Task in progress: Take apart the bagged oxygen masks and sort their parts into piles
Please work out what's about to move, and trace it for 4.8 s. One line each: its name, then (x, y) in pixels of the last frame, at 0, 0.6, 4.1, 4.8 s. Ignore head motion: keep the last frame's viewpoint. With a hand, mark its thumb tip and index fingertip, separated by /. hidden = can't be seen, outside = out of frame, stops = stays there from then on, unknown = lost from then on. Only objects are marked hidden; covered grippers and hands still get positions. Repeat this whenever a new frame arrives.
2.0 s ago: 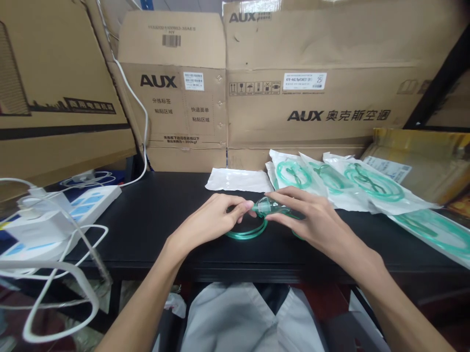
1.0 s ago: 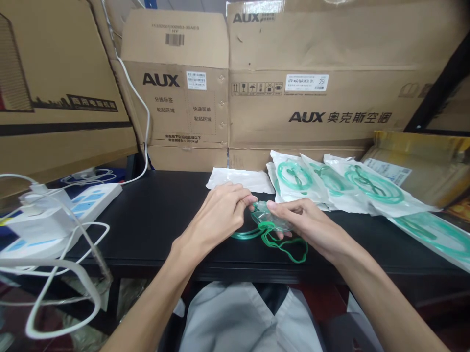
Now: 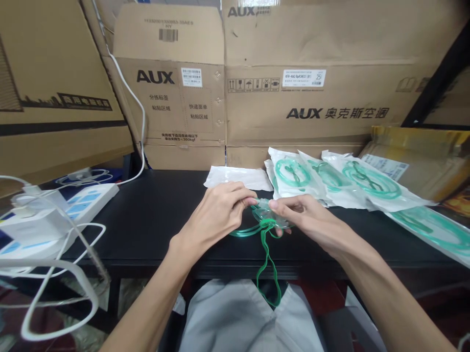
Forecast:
white and clear mask pouch: (237, 177) (237, 177) (239, 176) (218, 201)
left hand: (250, 199)/(256, 204) (247, 198)/(253, 202) (260, 191)/(258, 185) (240, 225)/(232, 211)
right hand: (268, 204)/(281, 229) (258, 208)/(257, 200) unknown

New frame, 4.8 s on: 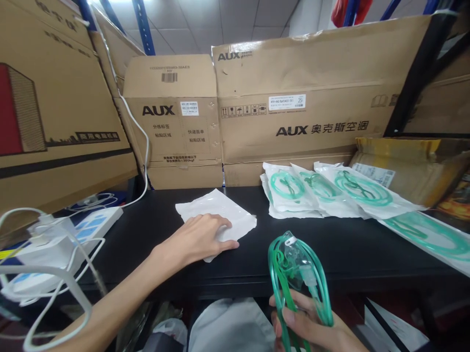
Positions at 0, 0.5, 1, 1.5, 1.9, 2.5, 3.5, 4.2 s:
oxygen mask with coiled green tubing: hidden hidden hidden (281, 272) (289, 284) (299, 297) (284, 271) (251, 235)
white and clear mask pouch: (216, 219) (215, 216) (236, 236) (230, 230) (231, 223) (234, 225) (226, 228) (241, 239)
left hand: (237, 241)/(230, 227) (228, 236)/(226, 237) (245, 232)/(248, 238) (263, 244)/(271, 242) (268, 248)/(280, 245) (271, 249)/(282, 247) (276, 240)/(285, 243) (284, 248)/(296, 249)

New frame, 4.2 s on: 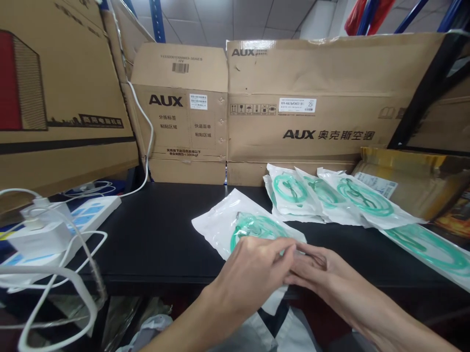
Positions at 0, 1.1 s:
white and clear mask pouch: (246, 238) (259, 247)
right hand: (287, 262)/(275, 247) (288, 327)/(269, 262)

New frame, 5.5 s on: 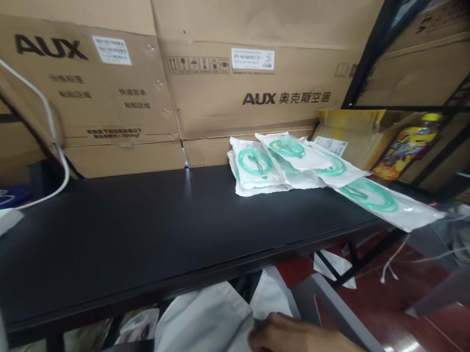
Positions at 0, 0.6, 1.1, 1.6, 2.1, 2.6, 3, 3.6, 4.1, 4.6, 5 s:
white and clear mask pouch: (256, 163) (256, 163) (256, 163) (256, 163) (255, 164) (241, 155) (185, 218) (194, 224) (204, 225) (204, 224) (185, 213)
clear oxygen mask with green strap: hidden hidden hidden (254, 150) (251, 158) (234, 150) (170, 202) (172, 208) (184, 212) (224, 220) (253, 209)
coiled green oxygen tubing: (255, 161) (255, 161) (255, 161) (255, 161) (254, 163) (238, 153) (179, 208) (181, 216) (193, 220) (240, 232) (271, 225)

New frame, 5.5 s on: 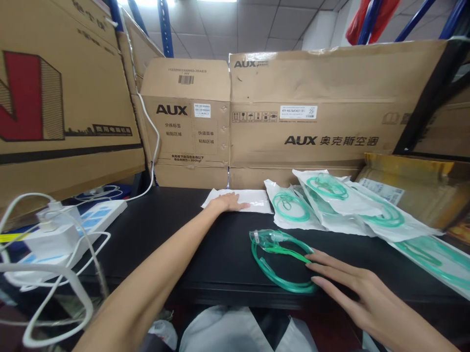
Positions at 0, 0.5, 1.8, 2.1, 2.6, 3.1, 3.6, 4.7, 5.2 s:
clear oxygen mask with green strap: (266, 239) (247, 238) (245, 240) (244, 241) (247, 242) (234, 238) (226, 217) (184, 233) (184, 233)
coiled green oxygen tubing: (285, 261) (261, 257) (257, 271) (256, 273) (258, 274) (258, 271) (255, 267) (256, 274) (260, 231)
left hand: (248, 207)/(242, 198) (253, 216)/(252, 213) (263, 242)/(252, 250) (262, 253)/(256, 247) (256, 255)/(255, 245) (244, 249)/(247, 238) (241, 222)/(241, 212) (256, 244)/(254, 234) (246, 218)/(238, 226)
right hand: (318, 282)/(303, 264) (282, 250)/(269, 236) (269, 249)/(267, 258) (269, 252)/(268, 261) (269, 256)/(265, 264) (265, 251)/(261, 258) (274, 301)/(267, 279) (301, 282)/(281, 279) (276, 234)/(281, 206)

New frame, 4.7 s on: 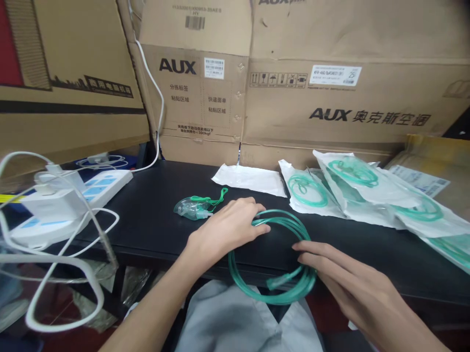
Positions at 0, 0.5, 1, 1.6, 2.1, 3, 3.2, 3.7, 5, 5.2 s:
clear oxygen mask with green strap: (192, 208) (192, 208) (192, 208) (192, 208) (192, 209) (265, 202) (274, 205) (284, 215) (310, 200) (310, 198)
coiled green oxygen tubing: (272, 256) (279, 212) (261, 188) (201, 154) (197, 171) stops
left hand: (271, 226)/(268, 215) (262, 196)/(252, 205) (246, 169)/(247, 158) (192, 150)/(189, 150) (209, 190)/(204, 188) (266, 194)/(268, 192) (278, 216)/(276, 212) (267, 222)/(263, 228) (260, 209)/(257, 214) (252, 202)/(250, 207)
right hand: (322, 269)/(299, 264) (298, 217)/(304, 187) (304, 220)/(295, 199) (296, 226)/(288, 203) (289, 230)/(279, 214) (270, 201)/(268, 189) (273, 199)/(268, 190) (271, 210)/(267, 208) (296, 197)/(298, 198) (301, 194)/(302, 196)

